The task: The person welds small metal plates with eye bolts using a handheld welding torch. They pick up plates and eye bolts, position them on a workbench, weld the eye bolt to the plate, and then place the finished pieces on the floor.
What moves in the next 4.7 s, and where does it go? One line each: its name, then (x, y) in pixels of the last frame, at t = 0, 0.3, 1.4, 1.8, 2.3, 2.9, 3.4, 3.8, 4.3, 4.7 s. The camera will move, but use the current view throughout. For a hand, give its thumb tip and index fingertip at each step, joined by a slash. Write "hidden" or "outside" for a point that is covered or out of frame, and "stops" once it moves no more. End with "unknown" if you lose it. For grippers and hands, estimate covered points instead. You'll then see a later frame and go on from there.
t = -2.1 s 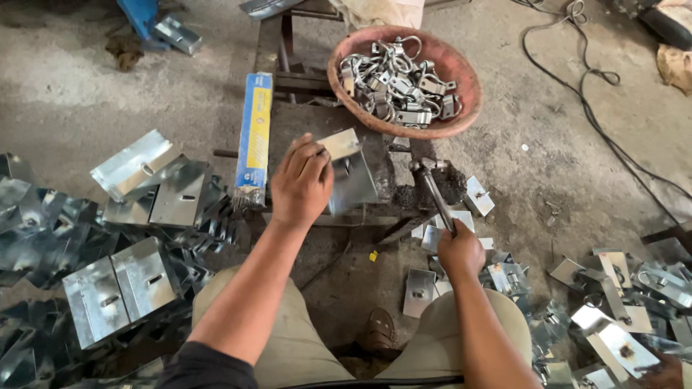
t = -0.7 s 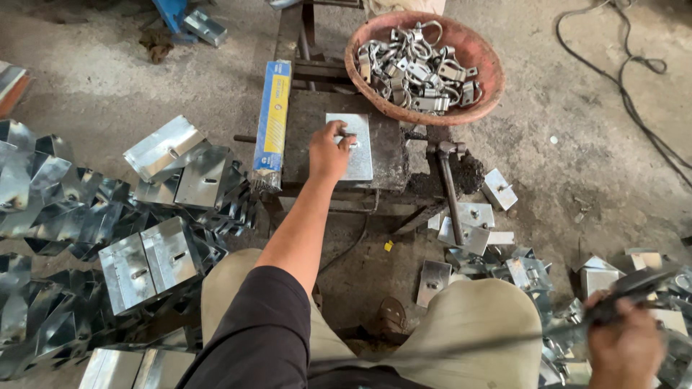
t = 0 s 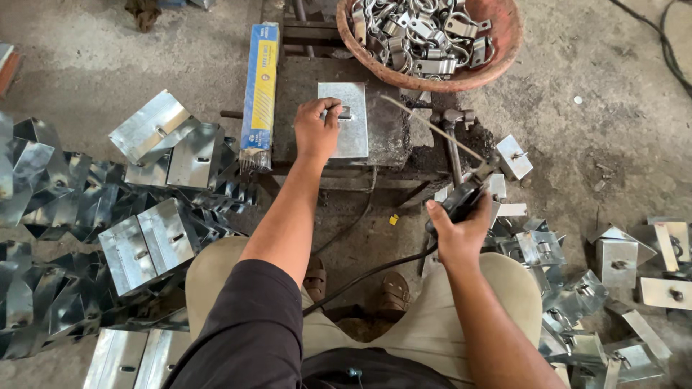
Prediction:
welding electrode holder with rod: (463, 198) (447, 201) (435, 201) (432, 200) (433, 200) (440, 198) (437, 199) (435, 196) (448, 199) (465, 200)
left hand: (339, 110)/(338, 106) (340, 108)/(337, 104) (336, 106)/(334, 101) (335, 105)/(334, 101) (336, 104)/(334, 99) (329, 103)/(330, 99) (332, 104)/(330, 100) (331, 103)/(328, 99) (327, 100)/(326, 97) (322, 142)/(280, 132)
right hand: (431, 203)/(462, 193) (415, 213)/(443, 198) (402, 214)/(433, 192) (402, 214)/(428, 198) (402, 213)/(428, 193) (408, 206)/(439, 184) (408, 208)/(431, 196) (406, 208)/(431, 194) (417, 205)/(443, 186) (444, 201)/(461, 191)

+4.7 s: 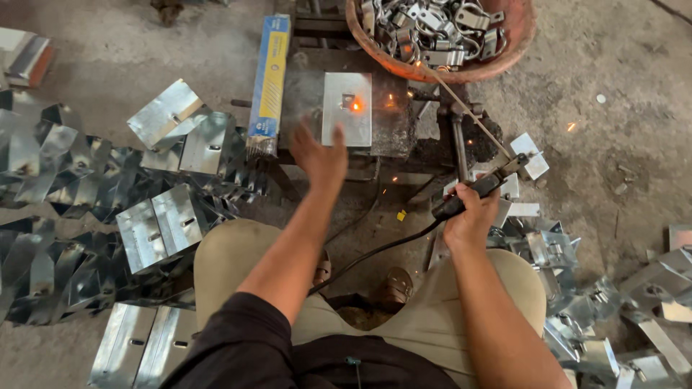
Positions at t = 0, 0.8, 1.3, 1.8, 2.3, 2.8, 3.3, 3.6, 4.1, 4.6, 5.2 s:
welding electrode holder with rod: (483, 186) (491, 179) (487, 188) (489, 199) (465, 195) (461, 198) (458, 200) (459, 199) (461, 196) (461, 196) (398, 225)
slotted metal plate: (347, 109) (364, 107) (352, 105) (372, 98) (365, 125) (366, 122) (364, 122) (365, 121) (365, 121) (368, 120) (375, 123)
eye bolt ring with bracket: (349, 102) (362, 93) (349, 91) (358, 79) (365, 123) hidden hidden hidden hidden hidden (373, 116)
left hand: (340, 125)/(299, 115) (322, 152)/(376, 147) (315, 147)/(372, 139) (346, 135)/(319, 92) (323, 160)/(324, 96) (325, 158)/(325, 93) (324, 158)/(326, 94) (325, 156)/(325, 93) (326, 156)/(326, 94) (328, 156)/(328, 91) (398, 255)/(405, 232)
right hand: (461, 187)/(480, 176) (482, 173)/(489, 171) (483, 176)/(491, 174) (491, 182)/(500, 182) (452, 193)/(467, 180) (440, 201)/(458, 185) (438, 204)/(457, 191) (437, 203)/(456, 189) (439, 201)/(457, 188) (440, 200)/(458, 185) (369, 242)/(397, 205)

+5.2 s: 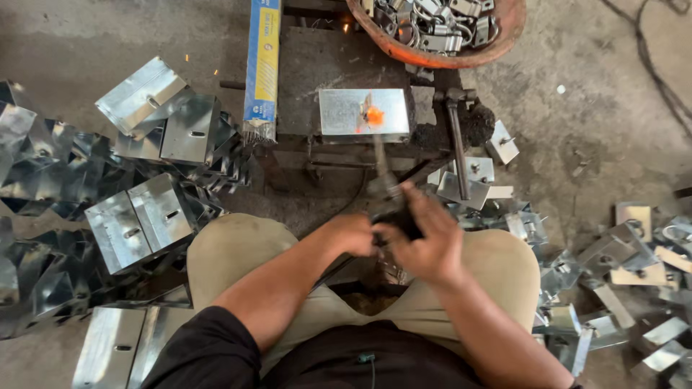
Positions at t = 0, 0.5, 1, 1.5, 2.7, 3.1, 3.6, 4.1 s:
welding electrode holder with rod: (394, 211) (354, 203) (348, 203) (350, 199) (351, 196) (446, 144) (545, 279) (503, 289)
slotted metal plate: (363, 112) (363, 112) (363, 112) (363, 112) (363, 112) (363, 112) (357, 102) (333, 85)
eye bolt ring with bracket: (365, 109) (365, 109) (365, 109) (365, 109) (365, 109) (365, 109) (352, 96) (334, 69)
left hand: (386, 243)/(391, 220) (404, 226)/(413, 218) (406, 228)/(414, 219) (404, 233)/(412, 224) (399, 243)/(406, 231) (392, 284)/(397, 271) (336, 143)/(314, 66) (309, 152)/(312, 104)
right hand: (377, 225)/(408, 187) (326, 224)/(336, 183) (322, 221)/(320, 182) (326, 216)/(325, 178) (321, 213)/(328, 172) (460, 139)/(472, 123) (556, 275)/(539, 269) (520, 283)/(504, 291)

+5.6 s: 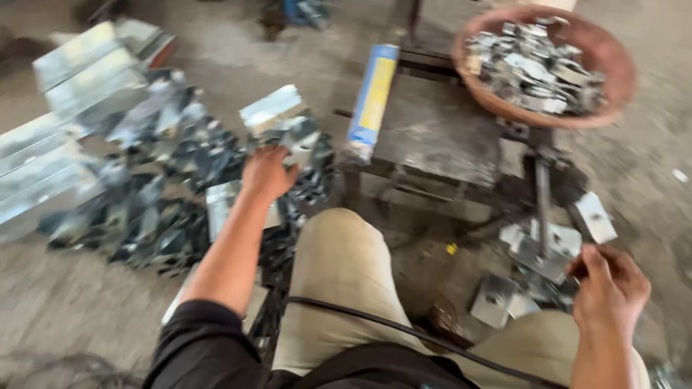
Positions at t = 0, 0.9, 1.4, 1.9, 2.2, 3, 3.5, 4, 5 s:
metal hammer: (543, 197) (543, 197) (543, 197) (543, 197) (543, 197) (543, 197) (543, 197) (531, 187) (451, 192)
slotted metal plate: (272, 110) (286, 136) (426, 167) (425, 181) (419, 187) stops
left hand: (298, 168)/(287, 156) (286, 135)/(285, 121) (439, 173)/(457, 159) (394, 180)/(403, 182) (490, 142)/(485, 129) (525, 91)/(515, 72) (439, 132)/(440, 134) (431, 137)/(434, 133) (430, 139)/(426, 135)
right hand: (588, 249)/(588, 253) (532, 217)/(533, 215) (495, 205)/(492, 206) (476, 226)/(475, 222) (443, 227)/(454, 209) (472, 220)/(477, 206) (514, 215)/(528, 208) (525, 226)/(540, 216) (468, 251)/(466, 246)

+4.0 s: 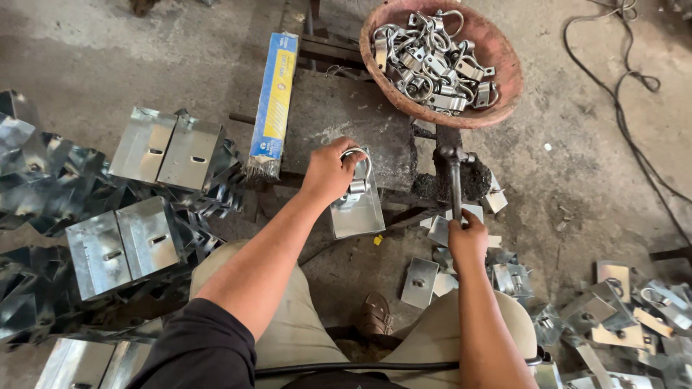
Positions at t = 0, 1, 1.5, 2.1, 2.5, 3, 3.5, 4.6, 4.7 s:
metal hammer: (455, 188) (401, 215) (464, 193) (471, 197) (458, 204) stops
welding electrode holder with rod: hidden hidden hidden hidden hidden (563, 334) (508, 265) (448, 241) (448, 240)
slotted metal plate: (355, 197) (355, 197) (358, 203) (371, 160) (363, 158) stops
eye bolt ring with bracket: (356, 173) (351, 172) (357, 185) (371, 154) (357, 157) (357, 149) stops
left hand: (358, 152)/(361, 147) (357, 152)/(352, 148) (355, 171)/(355, 156) (367, 202)/(366, 174) (360, 153)/(358, 148) (356, 143)/(354, 136) stops
right hand: (453, 222)/(463, 210) (412, 263)/(408, 257) (472, 236)/(484, 227) (474, 233)/(487, 219) (547, 338)/(562, 340) (563, 327)/(561, 322) (536, 251)/(504, 235) (405, 247)/(437, 230) (404, 246)/(437, 228)

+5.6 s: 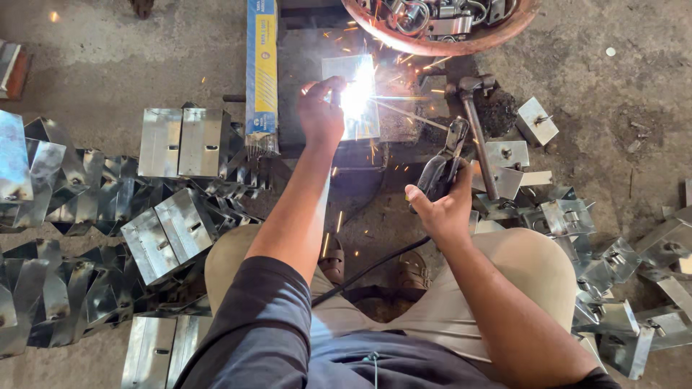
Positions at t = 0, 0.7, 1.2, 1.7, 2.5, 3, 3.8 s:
welding electrode holder with rod: (443, 168) (475, 170) (491, 162) (520, 168) (494, 165) (467, 170) (467, 171)
slotted metal plate: (350, 97) (350, 97) (352, 105) (365, 115) (370, 114) (376, 116) (378, 115)
eye bolt ring with bracket: hidden (349, 95) (354, 99) (369, 105) (371, 114) hidden hidden
left hand: (340, 86)/(342, 82) (340, 84)/(337, 78) (391, 145)/(330, 120) (316, 150)/(368, 137) (320, 150)/(313, 84) (322, 154)/(315, 91) (322, 153)/(318, 91)
right hand: (408, 188)/(440, 165) (445, 173)/(478, 162) (474, 157)/(495, 150) (513, 165)/(522, 162) (472, 170)/(494, 148) (443, 180)/(469, 150) (451, 176)/(465, 150)

